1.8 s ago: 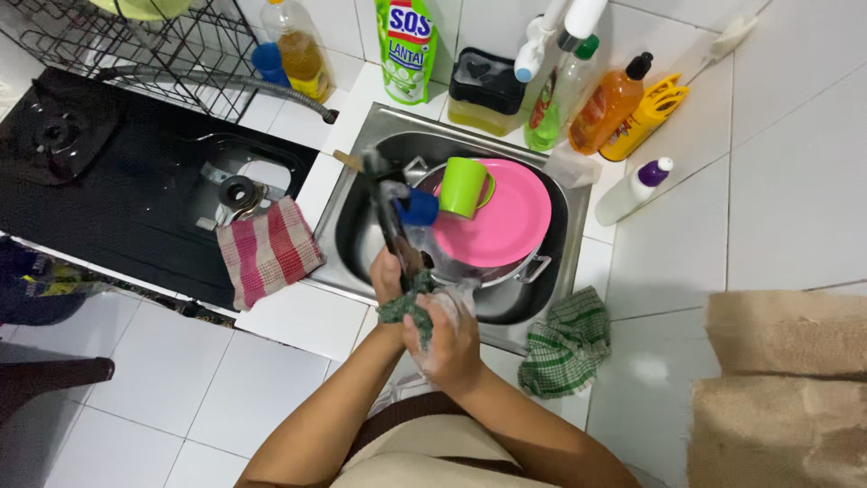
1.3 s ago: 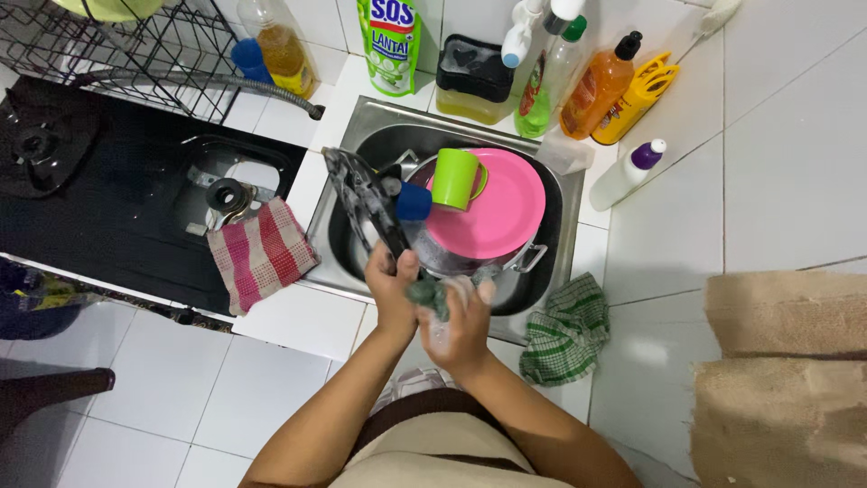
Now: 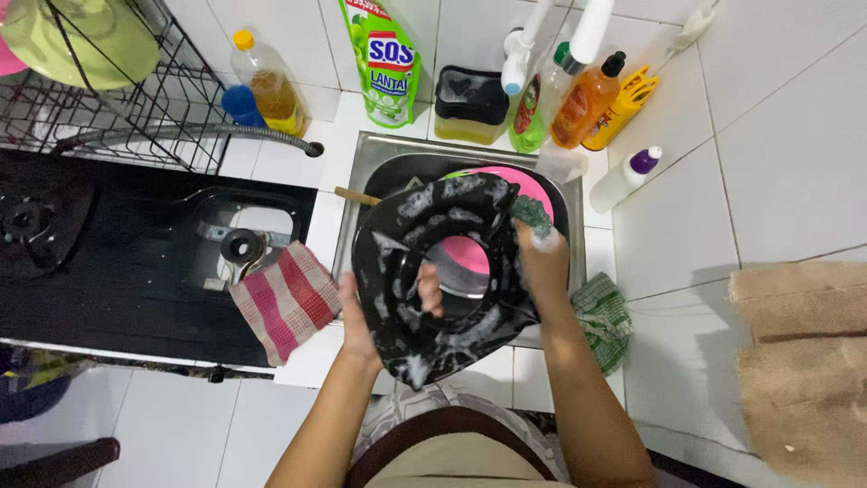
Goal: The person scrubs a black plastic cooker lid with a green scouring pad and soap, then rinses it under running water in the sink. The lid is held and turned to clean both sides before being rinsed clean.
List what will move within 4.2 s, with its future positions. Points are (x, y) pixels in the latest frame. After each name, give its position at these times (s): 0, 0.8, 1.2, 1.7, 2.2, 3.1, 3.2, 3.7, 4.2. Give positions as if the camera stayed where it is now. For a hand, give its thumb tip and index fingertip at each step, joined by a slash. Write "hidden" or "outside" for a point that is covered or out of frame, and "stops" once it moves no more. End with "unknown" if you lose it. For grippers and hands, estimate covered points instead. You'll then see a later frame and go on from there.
black square cooker lid with a central hole: (444, 275) (415, 288) (399, 271) (382, 265) (388, 282) (392, 304) (388, 308) stops
green scouring pad: (532, 216) (503, 244) (484, 266) (466, 261) (515, 229) (429, 236) (412, 242) (400, 267) (390, 269)
left hand: (347, 280)/(422, 278) (330, 267)/(388, 272) (316, 254)/(370, 256) (305, 245)/(358, 246) (324, 272)/(369, 267) (373, 322)/(386, 322) stops
right hand: (518, 222)/(518, 229) (491, 255)/(539, 199) (487, 270)/(490, 255) (455, 252)/(469, 246) (508, 212)/(513, 206) (418, 241)/(409, 234) (406, 247)/(409, 230) (398, 265)/(402, 262) (407, 253)/(397, 252)

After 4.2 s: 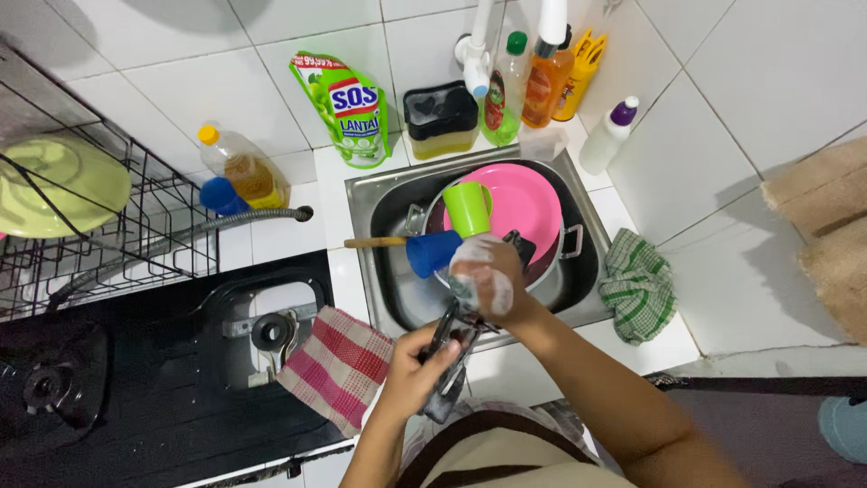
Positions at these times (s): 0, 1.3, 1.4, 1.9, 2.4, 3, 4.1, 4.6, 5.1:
black square cooker lid with a central hole: (465, 329) (498, 298) (494, 282) (532, 254) (550, 257) (529, 268) (510, 265) (485, 259) (484, 252)
green scouring pad: (461, 287) (610, 225) (607, 242) hidden hidden (546, 204) (486, 274) (544, 294) (552, 299)
left hand: (456, 343)/(464, 339) (438, 326)/(466, 295) (449, 316)/(471, 284) (587, 330)/(584, 275) (505, 291)/(506, 279) (484, 303)/(521, 284) (476, 317)/(485, 292) (440, 330)/(452, 277) (440, 321)/(457, 270)
right hand: (478, 266)/(456, 270) (648, 183)/(617, 201) (639, 201)/(600, 214) (578, 249)/(564, 248) (617, 211)/(593, 218) (575, 191)/(550, 170) (497, 293)/(481, 276) (542, 299)/(538, 284) (552, 312)/(541, 269)

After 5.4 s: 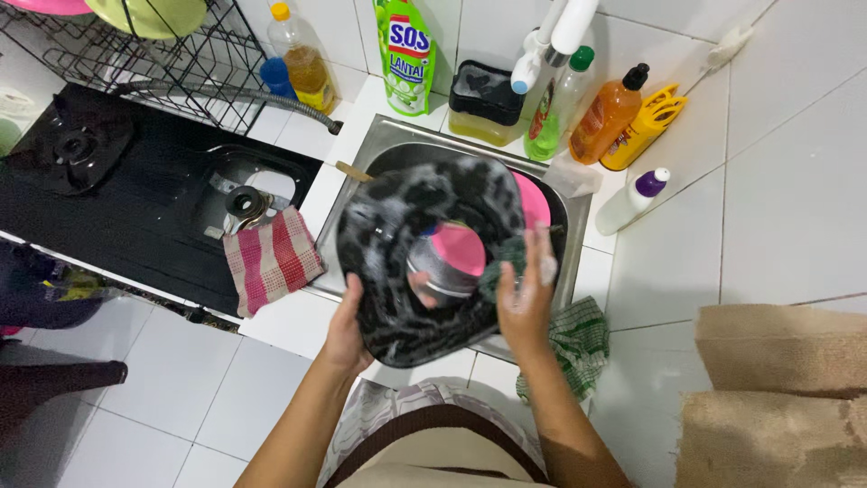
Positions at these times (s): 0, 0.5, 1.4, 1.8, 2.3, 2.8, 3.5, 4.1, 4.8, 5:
black square cooker lid with a central hole: (433, 259) (456, 292) (467, 323) (466, 322) (476, 319) (453, 320) (463, 306) (461, 306) (468, 337) (462, 294)
green scouring pad: (507, 268) (519, 283) (494, 285) (508, 306) (526, 294) (612, 272) (485, 228) (498, 239) (507, 304) (544, 289)
left hand: (351, 270)/(423, 275) (395, 310)/(443, 304) (441, 367)/(460, 341) (430, 377)/(446, 353) (442, 385)/(464, 354) (407, 344)/(433, 327) (419, 328)/(438, 320) (422, 346)/(458, 315) (457, 381)/(482, 350) (463, 378)/(475, 334)
right hand: (507, 267)/(529, 233) (524, 282)/(540, 255) (520, 263)/(516, 232) (510, 291)/(516, 245) (537, 251)/(585, 240) (655, 242)/(614, 248) (488, 226)/(523, 186) (501, 242)/(527, 203) (523, 270)/(514, 268) (573, 266)/(546, 266)

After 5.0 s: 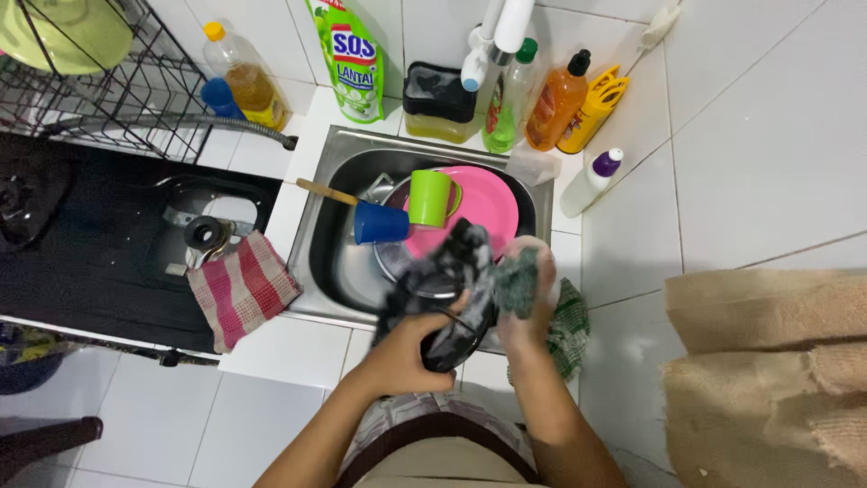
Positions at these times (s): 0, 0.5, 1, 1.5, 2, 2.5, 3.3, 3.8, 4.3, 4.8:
black square cooker lid with a central hole: (436, 298) (435, 273) (401, 288) (352, 280) (324, 274) (314, 275) (315, 282) (313, 278) (337, 273) (344, 283)
green scouring pad: (516, 282) (517, 301) (493, 302) (449, 262) (441, 240) (348, 209) (379, 254) (306, 283) (366, 291) (425, 298)
left hand: (447, 382)/(454, 335) (439, 368)/(465, 308) (329, 274)/(365, 286) (296, 283)/(327, 303) (290, 299)/(321, 262) (269, 317)/(310, 268) (265, 306)/(311, 266) (304, 330)/(313, 257) (308, 320)/(304, 258) (267, 260)/(306, 274)
right hand: (541, 257)/(515, 260) (496, 300)/(487, 287) (475, 302)/(467, 291) (422, 249)/(456, 236) (434, 225)/(452, 210) (340, 232)/(333, 193) (408, 234)/(406, 233) (332, 257)/(344, 250) (406, 263)/(404, 258) (434, 256)/(430, 246)

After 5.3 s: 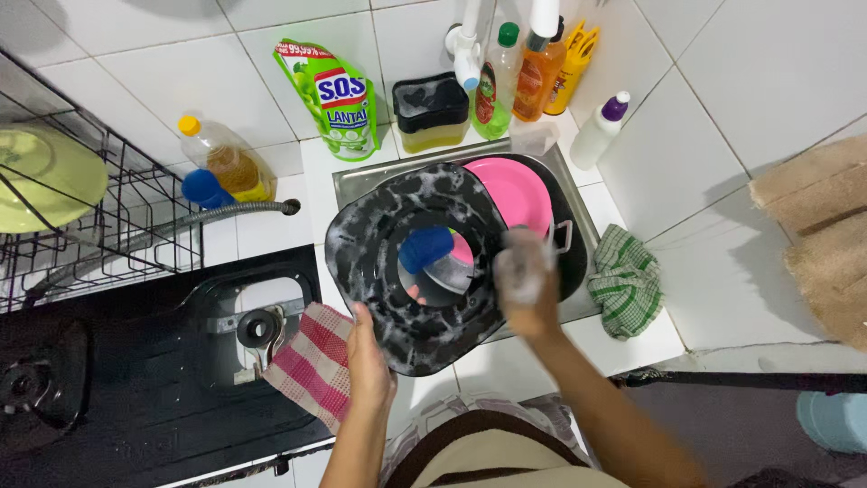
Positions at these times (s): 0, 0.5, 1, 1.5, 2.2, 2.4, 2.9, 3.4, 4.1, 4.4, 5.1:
black square cooker lid with a central hole: (423, 267) (410, 264) (444, 276) (466, 296) (512, 285) (495, 278) (552, 293) (541, 321) (590, 322) (589, 316) (541, 303)
green scouring pad: (518, 264) (477, 282) (524, 217) (524, 230) (586, 234) (581, 236) (569, 230) (573, 261) (588, 316) (599, 275) (586, 291)
left hand: (356, 304)/(403, 290) (346, 308)/(392, 295) (390, 331)/(412, 310) (440, 375)/(465, 306) (483, 341)/(504, 272) (468, 340)/(489, 264) (541, 360)/(549, 283) (534, 412)/(528, 301) (627, 403)/(603, 353) (615, 388)/(593, 327) (553, 354)/(537, 320)
right hand: (503, 257)/(512, 242) (455, 302)/(456, 266) (500, 215)/(525, 189) (508, 226)/(524, 213) (586, 216)/(573, 221) (608, 210)/(588, 213) (579, 241)/(573, 217) (578, 258)/(566, 248) (593, 302)/(586, 271) (592, 286)/(589, 255) (592, 298)/(588, 258)

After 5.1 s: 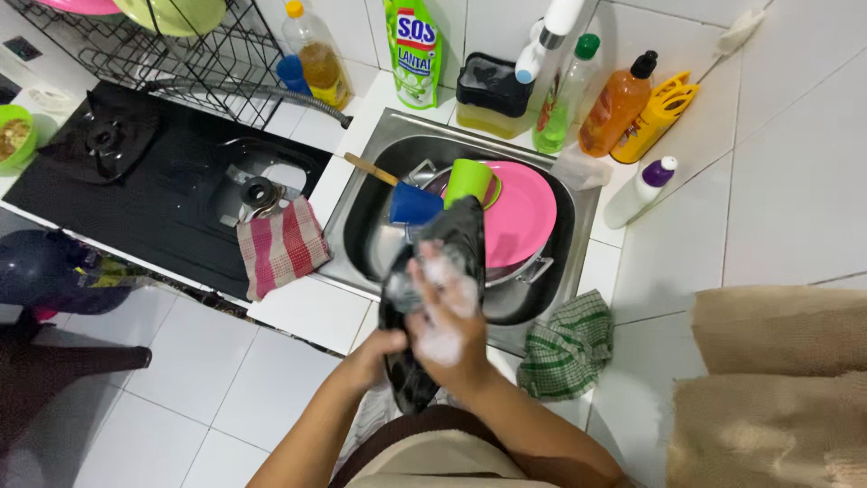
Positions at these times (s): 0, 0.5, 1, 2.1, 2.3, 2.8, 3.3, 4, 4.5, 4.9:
black square cooker lid with a central hole: (429, 298) (355, 254) (371, 291) (395, 286) (410, 276) (430, 286) (456, 322) (439, 358) (495, 303) (409, 284)
green scouring pad: (413, 282) (387, 345) (460, 288) (484, 287) (503, 275) (517, 261) (535, 269) (514, 309) (472, 299) (446, 292)
left hand: (398, 339)/(425, 315) (270, 295)/(346, 234) (303, 367)/(388, 265) (421, 391)/(421, 289) (432, 391)/(415, 308) (344, 295)/(399, 298) (395, 366)/(420, 338) (422, 361)/(471, 320) (412, 347)/(461, 306) (357, 342)/(403, 273)
right hand: (427, 297)/(423, 251) (387, 368)/(384, 340) (459, 277)/(466, 266) (474, 262)/(449, 258) (494, 251)/(477, 238) (520, 247)/(519, 232) (529, 257)/(530, 245) (507, 276)/(509, 262) (567, 242)/(558, 235) (436, 278)/(465, 240)

